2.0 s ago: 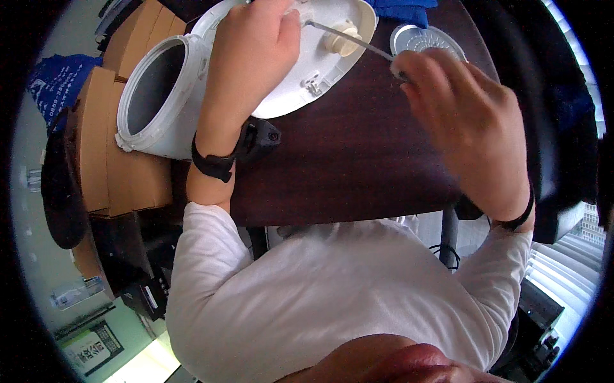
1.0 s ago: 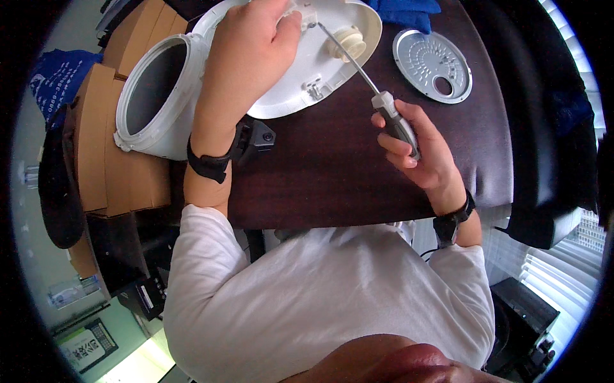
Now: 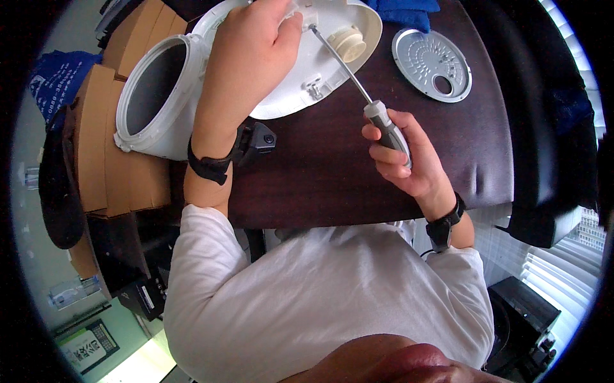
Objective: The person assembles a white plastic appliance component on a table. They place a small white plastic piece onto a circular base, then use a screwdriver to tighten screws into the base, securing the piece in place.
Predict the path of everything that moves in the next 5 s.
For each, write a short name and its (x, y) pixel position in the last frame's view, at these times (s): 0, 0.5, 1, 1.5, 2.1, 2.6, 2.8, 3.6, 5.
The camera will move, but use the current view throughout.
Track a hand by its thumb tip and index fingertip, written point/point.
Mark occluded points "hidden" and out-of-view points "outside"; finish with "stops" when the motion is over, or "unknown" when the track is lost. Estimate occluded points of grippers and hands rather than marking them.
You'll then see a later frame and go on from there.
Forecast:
gray-handled screwdriver: (372, 105) (372, 102) (370, 104) (360, 109) (403, 66) (414, 95) (381, 104) (376, 103) (424, 87)
right hand: (392, 109)/(379, 126) (392, 106)/(379, 123) (389, 107)/(377, 128) (377, 111)/(364, 137) (420, 78)/(420, 57) (432, 106)/(423, 95) (405, 108)/(389, 122) (397, 106)/(383, 124) (438, 113)/(452, 99)

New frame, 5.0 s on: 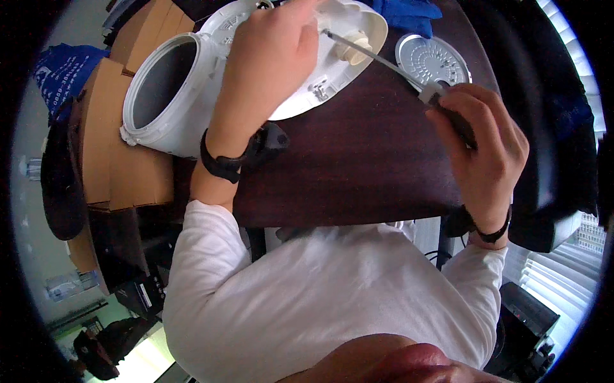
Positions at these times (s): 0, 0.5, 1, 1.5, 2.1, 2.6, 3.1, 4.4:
gray-handled screwdriver: (425, 88) (387, 107) (371, 112) (370, 112) (373, 104) (405, 85) (380, 107) (397, 88)
left hand: (322, 18)/outside (314, 14)/outside (315, 17)/outside (319, 17)/outside (310, 17)/outside (319, 19)/outside (316, 16)/outside (307, 16)/outside
right hand: (438, 113)/(452, 99) (404, 115)/(389, 123) (388, 117)/(363, 135) (388, 116)/(365, 139) (380, 114)/(371, 132) (408, 102)/(420, 84) (399, 108)/(380, 134) (400, 103)/(407, 103)

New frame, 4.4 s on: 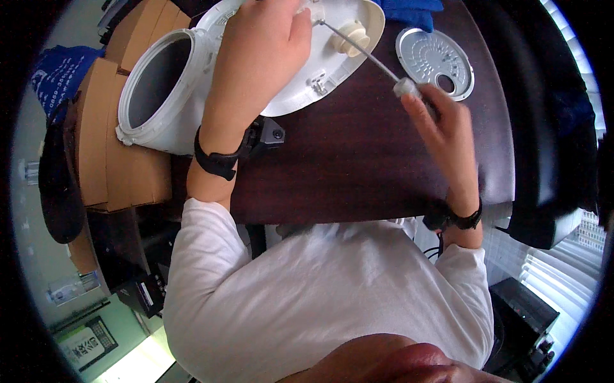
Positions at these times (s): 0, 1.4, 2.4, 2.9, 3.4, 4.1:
gray-handled screwdriver: (399, 83) (420, 73) (472, 102) (395, 102) (380, 86) (379, 91)
round white plastic appliance lid: (317, 52) (318, 52) (306, 59) (318, 61) (318, 68) (312, 63)
left hand: (306, 8)/outside (315, 13)/outside (286, 7)/outside (303, 10)/(318, 1) (304, 10)/(317, 4) (299, 9)/outside
right hand: (402, 99)/(409, 99) (427, 90)/(443, 75) (474, 101)/(478, 110) (411, 103)/(403, 127) (393, 88)/(387, 116) (394, 92)/(385, 121)

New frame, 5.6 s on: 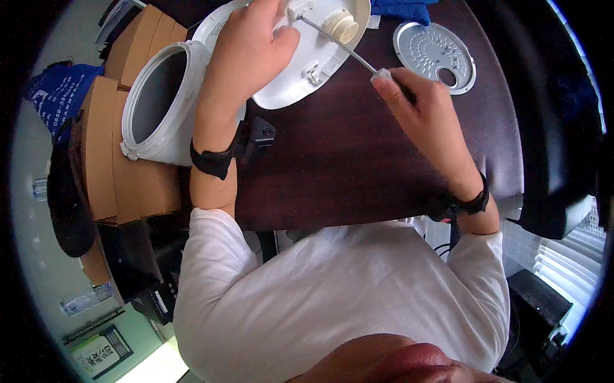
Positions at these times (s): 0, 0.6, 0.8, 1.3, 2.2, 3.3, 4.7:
gray-handled screwdriver: (377, 74) (384, 72) (384, 74) (393, 61) (380, 85) (376, 89) (381, 96)
right hand: (379, 83)/(387, 87) (417, 78)/(377, 86) (417, 80)/(380, 88) (410, 84)/(412, 53) (408, 91)/(388, 103) (401, 100)/(382, 108) (410, 109)/(388, 125)

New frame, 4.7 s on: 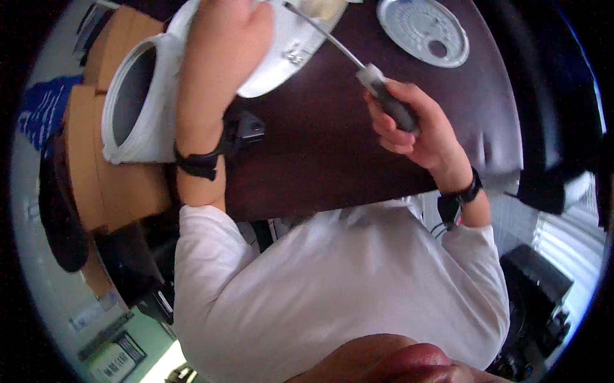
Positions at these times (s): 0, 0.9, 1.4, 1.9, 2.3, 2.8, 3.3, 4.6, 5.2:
gray-handled screwdriver: (365, 71) (369, 55) (366, 64) (384, 35) (372, 53) (368, 57) (370, 57) (391, 46) (365, 51)
round white plastic appliance lid: (288, 29) (285, 28) (287, 27) (284, 26) (286, 23) (285, 23) (286, 25) (274, 20) (281, 23)
left hand: (258, 1)/outside (264, 4)/outside (263, 8)/outside (258, 1)/outside outside outside outside (236, 4)/outside (253, 6)/outside
right hand: (398, 83)/(374, 102) (394, 64)/(373, 74) (395, 71)/(368, 95) (401, 58)/(409, 30) (402, 60)/(374, 80) (400, 63)/(370, 87) (401, 60)/(381, 83) (408, 70)/(410, 54) (398, 55)/(369, 78)

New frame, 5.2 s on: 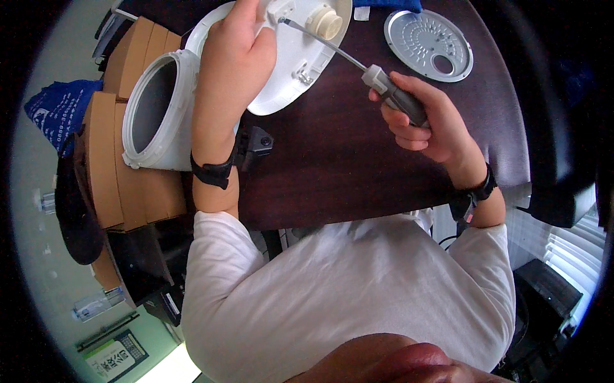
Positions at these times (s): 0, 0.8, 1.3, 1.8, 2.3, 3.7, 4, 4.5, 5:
gray-handled screwdriver: (368, 72) (368, 77) (373, 79) (373, 76) (378, 61) (374, 76) (374, 76) (396, 68) (388, 58)
round white plastic appliance lid: (291, 47) (292, 47) (298, 48) (300, 50) (294, 48) (296, 49) (295, 49) (303, 50) (295, 49)
left hand: (266, 31)/outside (267, 34)/outside (271, 34)/outside (271, 35)/outside (271, 30)/outside (274, 25)/outside (272, 26)/outside (282, 32)/outside (272, 24)/outside
right hand: (398, 74)/(372, 97) (398, 80)/(375, 104) (402, 79)/(382, 113) (392, 83)/(383, 112) (390, 85)/(399, 63) (399, 80)/(380, 103) (400, 81)/(380, 104) (425, 60)/(413, 90) (404, 84)/(408, 55)

